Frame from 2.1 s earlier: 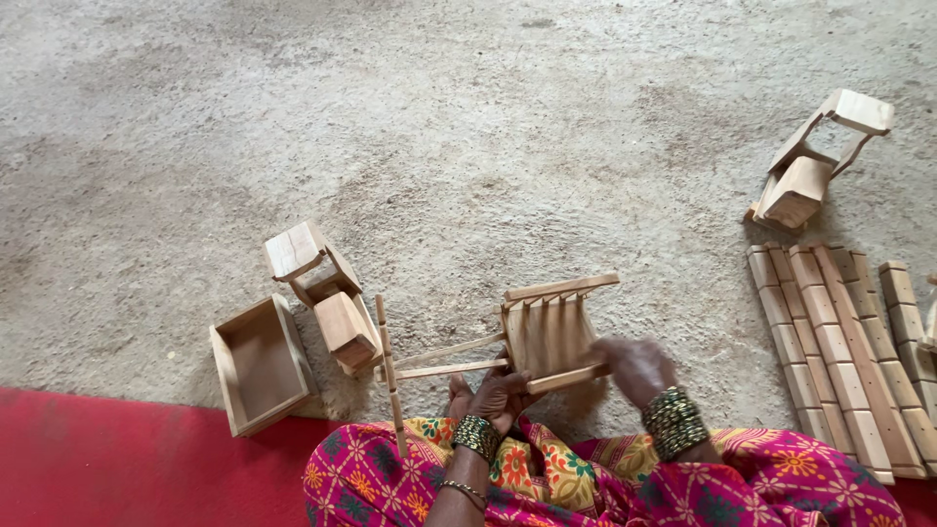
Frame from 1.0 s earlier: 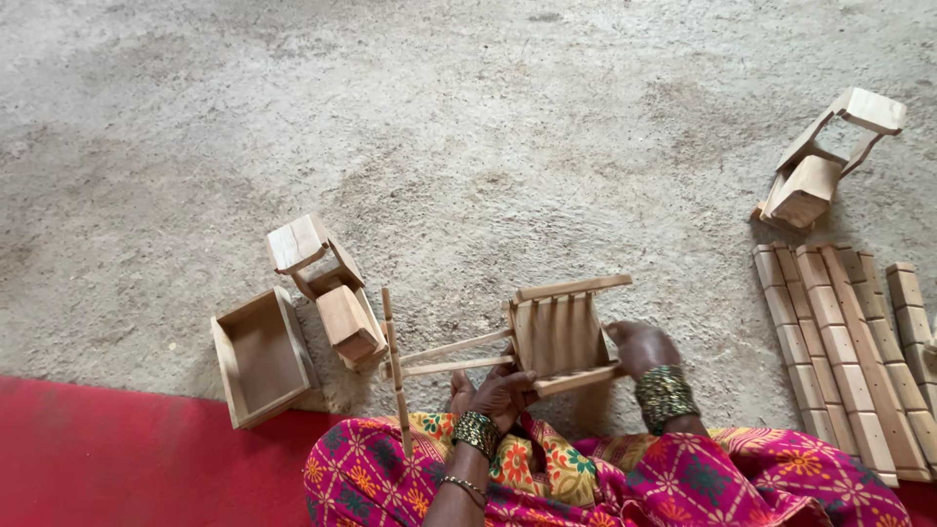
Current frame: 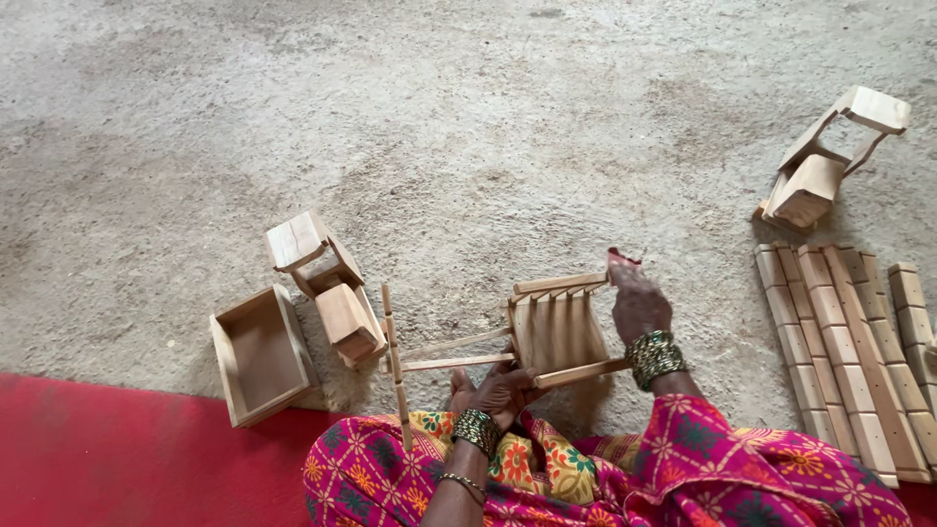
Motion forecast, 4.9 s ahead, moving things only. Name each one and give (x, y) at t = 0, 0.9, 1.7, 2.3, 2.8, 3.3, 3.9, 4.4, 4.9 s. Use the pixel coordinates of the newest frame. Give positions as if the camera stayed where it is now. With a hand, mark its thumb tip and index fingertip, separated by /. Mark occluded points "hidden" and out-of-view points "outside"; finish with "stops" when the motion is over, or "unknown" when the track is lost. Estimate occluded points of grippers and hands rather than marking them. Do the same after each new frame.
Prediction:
wooden toy bullock cart: (536, 337) (530, 331) (525, 326) (525, 329) (526, 328) (526, 318) (544, 327) (552, 322) (567, 310)
small piece of reddish sandpaper: (622, 262) (641, 281) (622, 317) (623, 319) (572, 328) (536, 341) (567, 332) (579, 323) (597, 310)
left hand: (532, 373)/(526, 351) (526, 367)/(528, 355) (522, 361)/(521, 355) (519, 360)/(517, 350) (520, 358)/(519, 346) (519, 358)/(522, 346) (507, 363)/(515, 354) (394, 376)/(448, 342) (532, 329)/(495, 295)
right hand: (625, 272)/(609, 257) (658, 301)/(649, 281) (629, 331)/(614, 315) (624, 329)/(614, 316) (585, 342)/(576, 326) (552, 370)/(538, 347) (566, 345)/(571, 328) (599, 334)/(588, 320) (626, 323)/(612, 307)

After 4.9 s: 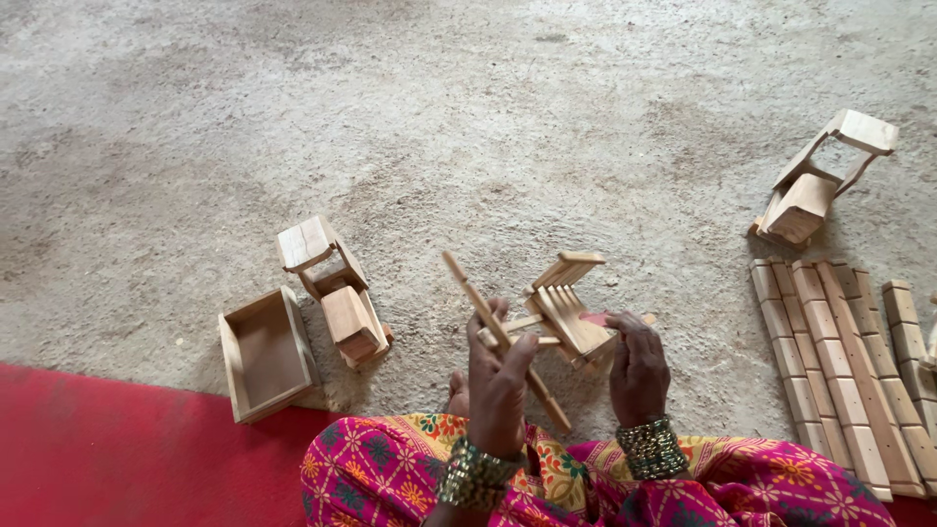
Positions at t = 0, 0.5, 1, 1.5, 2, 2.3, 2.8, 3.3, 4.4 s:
wooden toy bullock cart: (565, 319) (559, 329) (557, 332) (550, 333) (565, 318) (556, 268) (559, 277) stops
small piece of reddish sandpaper: (596, 321) (593, 324) (590, 327) (578, 339) (678, 314) (679, 319) (553, 319) (549, 310) (541, 385)
left hand: (530, 335)/(496, 302) (493, 345)/(494, 347) (479, 344)/(494, 352) (469, 356)/(486, 371) (517, 391)/(518, 371) (553, 358)/(542, 330) (551, 391)/(559, 381) (552, 395)/(562, 401) (519, 370)/(563, 375)
right hand: (624, 334)/(610, 318) (618, 334)/(606, 322) (613, 337)/(602, 326) (598, 344)/(589, 335) (698, 325)/(686, 316) (707, 325)/(694, 312) (568, 324)/(553, 308) (556, 327)/(534, 306) (546, 414)/(530, 394)

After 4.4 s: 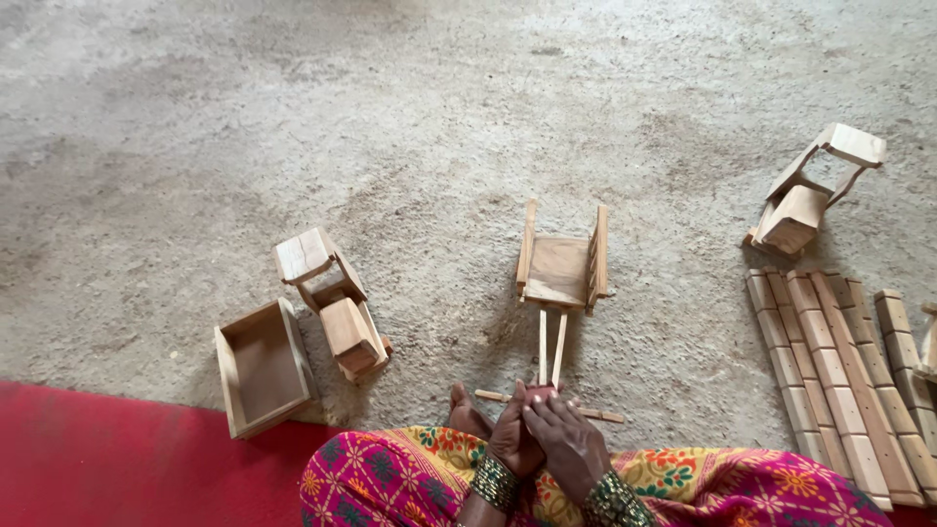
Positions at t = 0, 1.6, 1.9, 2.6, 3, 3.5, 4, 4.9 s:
small piece of reddish sandpaper: (539, 395) (485, 387) (468, 390) (559, 389) (559, 387) (565, 338) (554, 345) (554, 343)
left hand: (518, 380)/(561, 385) (488, 398)/(540, 382) (542, 414)/(521, 384) (537, 408)/(538, 381) (535, 403)/(545, 387) (541, 406)/(553, 400) (542, 411)/(551, 396) (545, 414)/(558, 405)
right hand: (545, 425)/(528, 404) (485, 401)/(474, 389) (467, 404)/(450, 393) (561, 406)/(549, 399) (561, 398)/(544, 382) (568, 357)/(561, 343) (549, 360)/(543, 338) (529, 379)/(540, 344)

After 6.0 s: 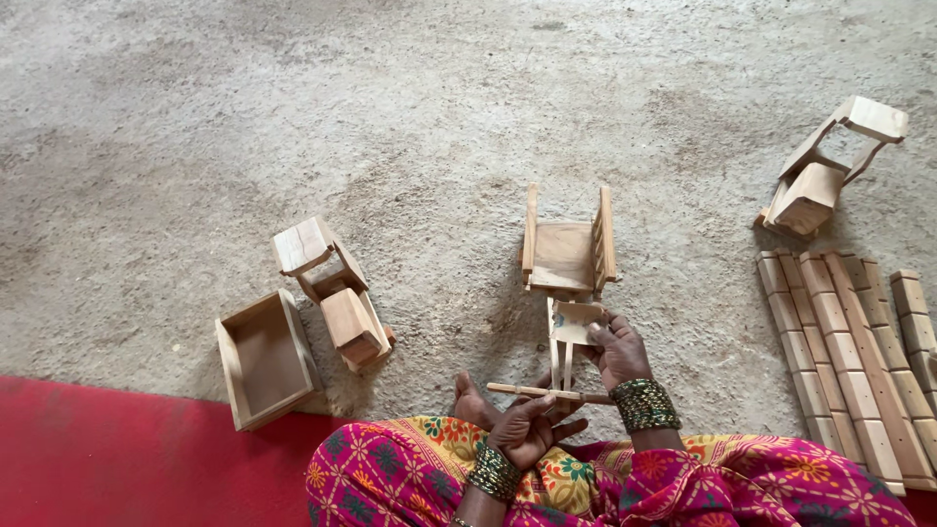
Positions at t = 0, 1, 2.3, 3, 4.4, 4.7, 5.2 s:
small piece of reddish sandpaper: (578, 322) (552, 330) (553, 373) (554, 370) (556, 351) (573, 361) (598, 364)
left hand: (548, 396)/(560, 380) (549, 398)/(560, 377) (546, 389)/(553, 380) (541, 388)/(551, 369) (536, 351)/(542, 328) (541, 352)/(511, 329) (533, 356)/(478, 320)
right hand: (591, 324)/(591, 304) (545, 329)/(545, 338) (556, 382)/(534, 373) (548, 401)/(532, 376) (568, 395)/(546, 367) (584, 384)/(568, 357) (612, 372)/(608, 343)

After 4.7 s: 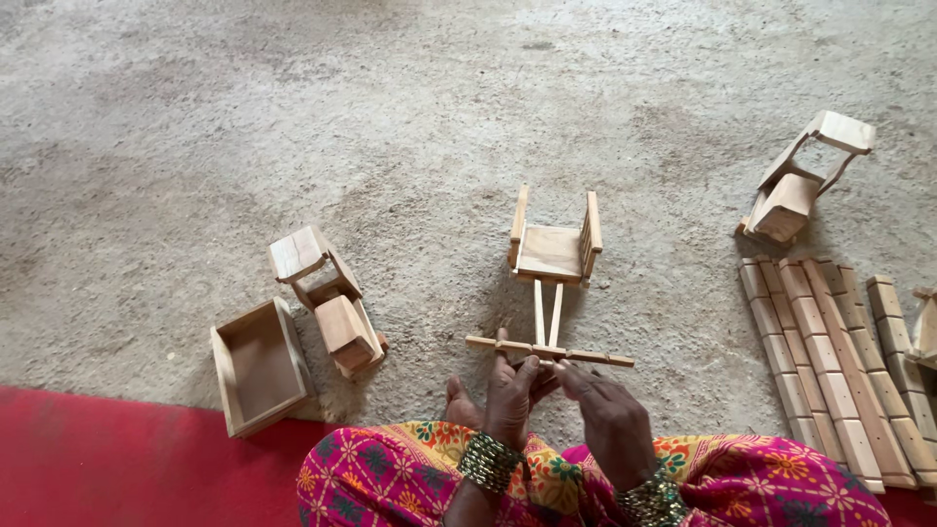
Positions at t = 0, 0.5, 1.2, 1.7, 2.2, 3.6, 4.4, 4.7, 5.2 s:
wooden toy bullock cart: (549, 266) (548, 265) (550, 265) (549, 266) (552, 289) (571, 282) stops
small piece of reddish sandpaper: (564, 367) (589, 370) (593, 367) (668, 351) (652, 352) (568, 338) (573, 288) (559, 337) (604, 320)
left hand: (532, 360)/(503, 338) (525, 363)/(471, 328) (535, 359)/(540, 330) (532, 287)/(522, 281) (504, 271)/(492, 265) (594, 148)/(575, 181) stops
right hand: (575, 390)/(559, 364) (602, 378)/(597, 350) (612, 375)/(609, 348) (689, 362)/(695, 337) (667, 362)/(670, 341) (571, 355)/(558, 329) (575, 310)/(573, 288) (559, 347)/(554, 322) (607, 336)/(597, 314)

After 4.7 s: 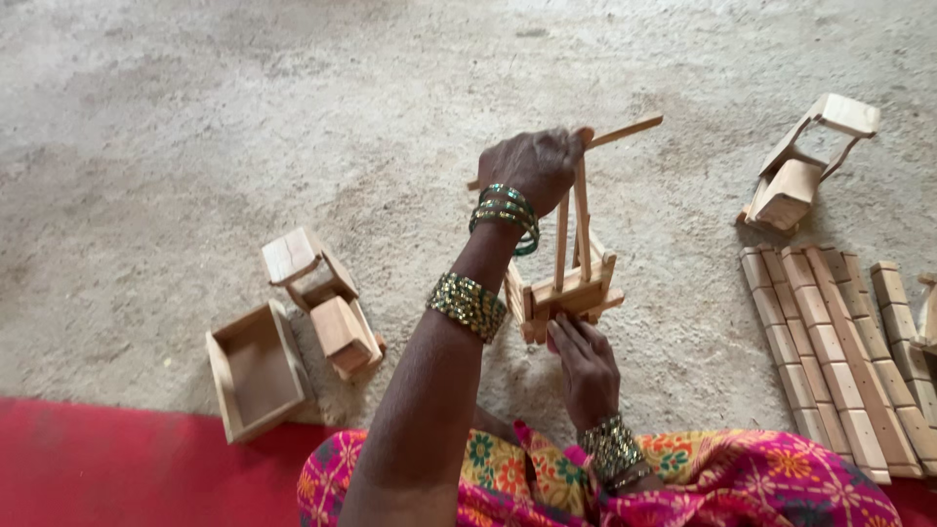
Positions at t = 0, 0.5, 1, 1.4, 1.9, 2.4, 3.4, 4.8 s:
small piece of reddish sandpaper: (559, 331) (604, 312) (538, 333) (624, 305) (543, 319) (643, 281) (534, 329) (525, 362)
right hand: (559, 340)/(554, 316) (608, 328)/(597, 306) (548, 336)/(530, 319) (629, 311)/(628, 294) (534, 328)/(529, 303) (646, 294)/(649, 273) (553, 349)/(528, 323) (536, 350)/(534, 335)

